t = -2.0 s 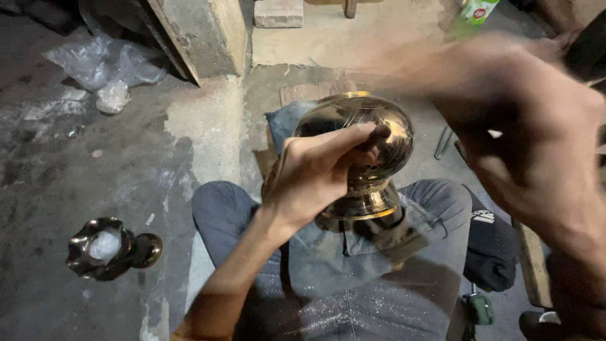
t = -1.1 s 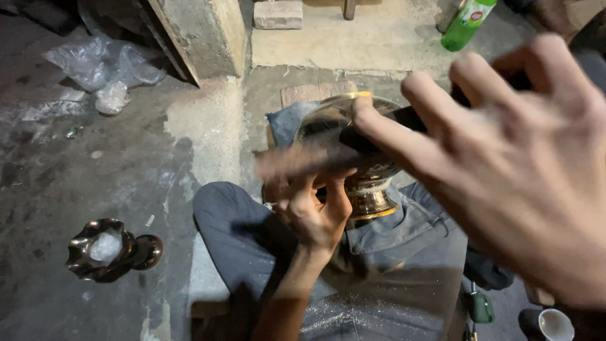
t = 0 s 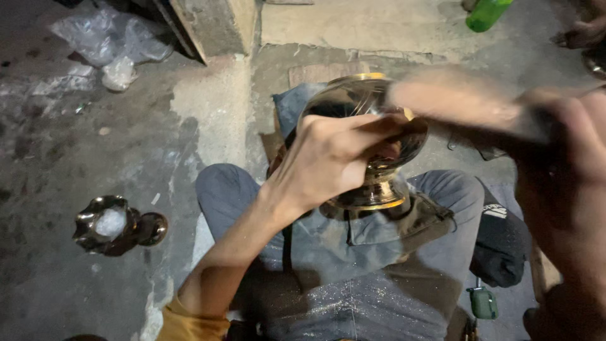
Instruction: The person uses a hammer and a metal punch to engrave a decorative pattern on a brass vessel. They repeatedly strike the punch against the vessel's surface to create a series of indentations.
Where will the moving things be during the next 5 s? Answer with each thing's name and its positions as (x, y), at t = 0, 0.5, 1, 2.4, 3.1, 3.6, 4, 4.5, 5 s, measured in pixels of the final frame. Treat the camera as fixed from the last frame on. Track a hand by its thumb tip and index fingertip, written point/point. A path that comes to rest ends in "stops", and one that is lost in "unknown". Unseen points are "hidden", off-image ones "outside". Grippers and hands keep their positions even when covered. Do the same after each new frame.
flat wooden mallet stick: (502, 116) (550, 174) (558, 218) (502, 97) (428, 146) (469, 114) (494, 121) (521, 153) (484, 144)
metal engraving punch: (396, 128) (428, 162) (432, 178) (393, 140) (374, 147) (361, 152) (381, 149) (390, 156) hidden
left hand: (389, 147)/(403, 128) (383, 163)/(455, 148) (406, 153)/(458, 163) (391, 147)/(402, 130) (352, 155)/(356, 146) (359, 158)/(366, 150) (370, 155)/(376, 145) (385, 164)/(401, 155) (349, 150)/(378, 147)
right hand: (516, 146)/(524, 114) (511, 183)/(527, 189) (514, 195)/(539, 195) (490, 122)/(501, 87) (477, 144)/(408, 94) (518, 125)/(478, 53) (502, 132)/(504, 68) (508, 163)/(528, 116) (488, 145)/(492, 88)

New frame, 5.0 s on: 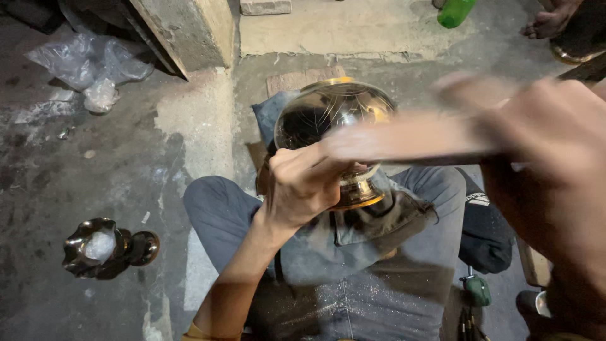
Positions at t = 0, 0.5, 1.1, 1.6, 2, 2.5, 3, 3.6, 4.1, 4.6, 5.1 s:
flat wooden mallet stick: (454, 137) (445, 153) (522, 195) (552, 98) (443, 119) (452, 162) (568, 147) (423, 122) (416, 131) (412, 114) (412, 125)
metal engraving punch: hidden hidden (329, 130) (330, 144) (352, 148) (374, 153) (385, 136) hidden hidden hidden hidden
left hand: (331, 153)/(358, 148) (343, 169)/(363, 166) (339, 141)/(336, 124) (336, 145)/(335, 132) (339, 153)/(355, 141) (360, 153)/(374, 154) (360, 148)/(387, 126) (364, 149)/(368, 137) (350, 152)/(348, 143) (352, 156)/(360, 138) (350, 150)/(351, 137)
right hand: (459, 138)/(454, 84) (474, 166)/(459, 97) (470, 213)/(481, 208) (465, 125)/(481, 79) (446, 121)/(434, 58) (470, 162)/(488, 138) (514, 165)/(523, 127) (471, 126)/(455, 72) (468, 142)/(439, 83) (459, 121)/(432, 62) (449, 129)/(431, 65)

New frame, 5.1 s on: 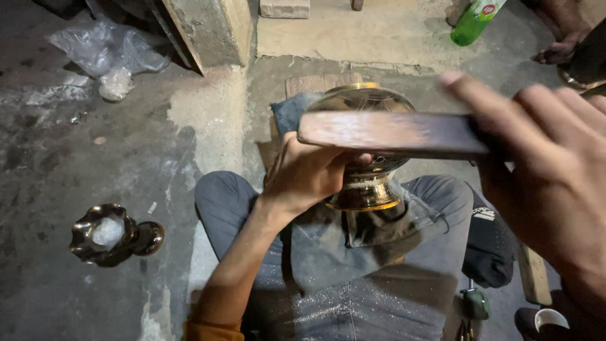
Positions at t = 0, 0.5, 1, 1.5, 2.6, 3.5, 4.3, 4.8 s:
flat wooden mallet stick: (431, 134) (427, 137) (449, 92) (494, 131) (472, 12) (439, 99) (405, 62) (376, 112)
metal engraving punch: hidden hidden (277, 75) (262, 84) (375, 116) (397, 121) (369, 124) (390, 120)
left hand: (365, 155)/(366, 142) (330, 133)/(338, 126) (286, 79)/(279, 72) (281, 84)/(269, 75) (368, 129)/(373, 111) (368, 128)/(397, 106) (360, 138)/(373, 116) (353, 155)/(360, 143)
right hand: (465, 141)/(456, 77) (461, 152)/(450, 95) (422, 127)/(419, 129) (450, 156)/(464, 142) (458, 75)/(448, 12) (472, 136)/(447, 71) (470, 96)/(416, 54) (454, 106)/(406, 46)

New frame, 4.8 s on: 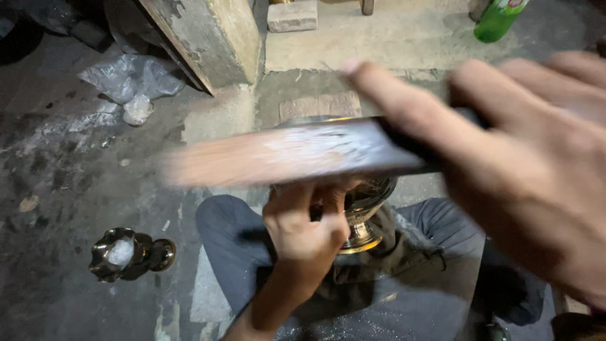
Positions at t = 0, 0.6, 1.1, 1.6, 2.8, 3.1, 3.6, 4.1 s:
flat wooden mallet stick: (350, 147) (481, 140) (535, 132) (523, 183) (545, 171) (544, 158) (442, 119) (539, 112)
metal engraving punch: (371, 152) (398, 147) (408, 155) (422, 183) (406, 167) (408, 162) (402, 161) (381, 161)
left hand: (336, 186)/(342, 175) (388, 170)/(397, 137) (388, 174)/(406, 147) (377, 180)/(422, 175) (376, 178)/(403, 159) (381, 176)/(406, 150) (366, 165)/(405, 145) (353, 172)/(383, 151)
right hand: (440, 137)/(375, 79) (452, 183)/(467, 154) (473, 147)/(482, 122) (456, 164)/(511, 144) (502, 156)/(506, 158) (494, 144)/(496, 144) (482, 123)/(487, 133) (462, 112)/(478, 103)

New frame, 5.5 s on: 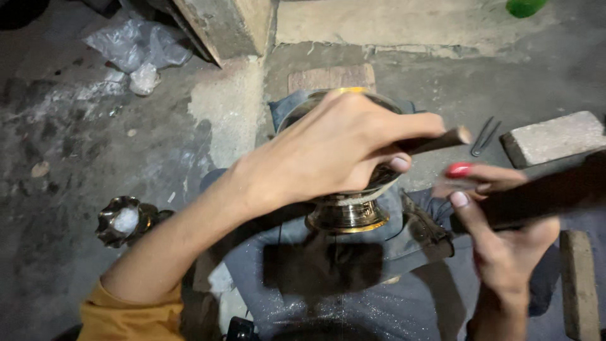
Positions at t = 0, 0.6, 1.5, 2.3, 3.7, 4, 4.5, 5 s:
flat wooden mallet stick: (544, 197) (505, 154) (500, 205) (562, 151) (585, 123) (525, 182) (534, 179) (534, 183)
metal engraving punch: (428, 144) (434, 157) (444, 192) (421, 155) (277, 128) (349, 166) (432, 162) (443, 168)
left hand: (409, 159)/(453, 125) (386, 159)/(449, 139) (404, 175)/(429, 186) (372, 160)/(426, 142) (302, 134)/(298, 126) (352, 176)/(361, 164) (396, 170)/(461, 148) (381, 159)/(467, 149)
right hand: (465, 204)/(481, 185) (496, 200)/(522, 155) (470, 212)/(579, 209) (487, 194)/(499, 180) (511, 189)/(585, 87) (484, 212)/(521, 184) (475, 200)/(515, 170) (513, 204)/(545, 172)

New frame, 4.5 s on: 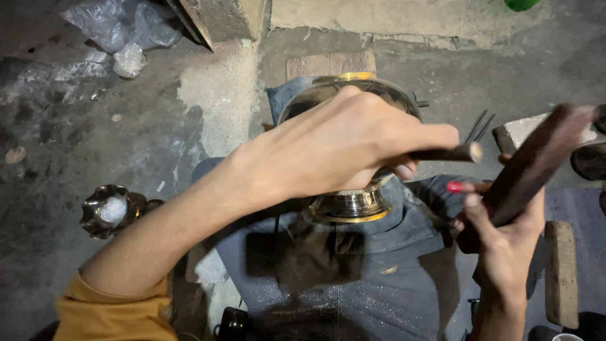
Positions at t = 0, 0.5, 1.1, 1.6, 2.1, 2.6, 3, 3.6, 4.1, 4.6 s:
flat wooden mallet stick: (528, 172) (528, 176) (544, 209) (523, 245) (515, 201) (575, 186) (519, 119) (313, 130) (578, 129) (589, 195)
metal engraving punch: (437, 154) (447, 160) (448, 175) (444, 199) (442, 185) (432, 154) (410, 132) (397, 127) (385, 122) (454, 156)
left hand: (399, 162)/(468, 140) (384, 151)/(473, 142) (404, 160)/(447, 166) (423, 175)/(445, 191) (422, 156)/(450, 171) (375, 148)/(447, 137) (391, 145)/(405, 123) (345, 146)/(349, 149) (383, 143)/(402, 116) (392, 136)/(487, 139)
right hand: (470, 193)/(509, 163) (507, 197)/(539, 166) (470, 196)/(544, 177) (453, 209)/(518, 215) (465, 204)/(487, 206) (502, 175)/(537, 152) (511, 160)/(536, 92) (438, 140)/(341, 100) (497, 187)/(539, 144) (513, 187)/(557, 176)

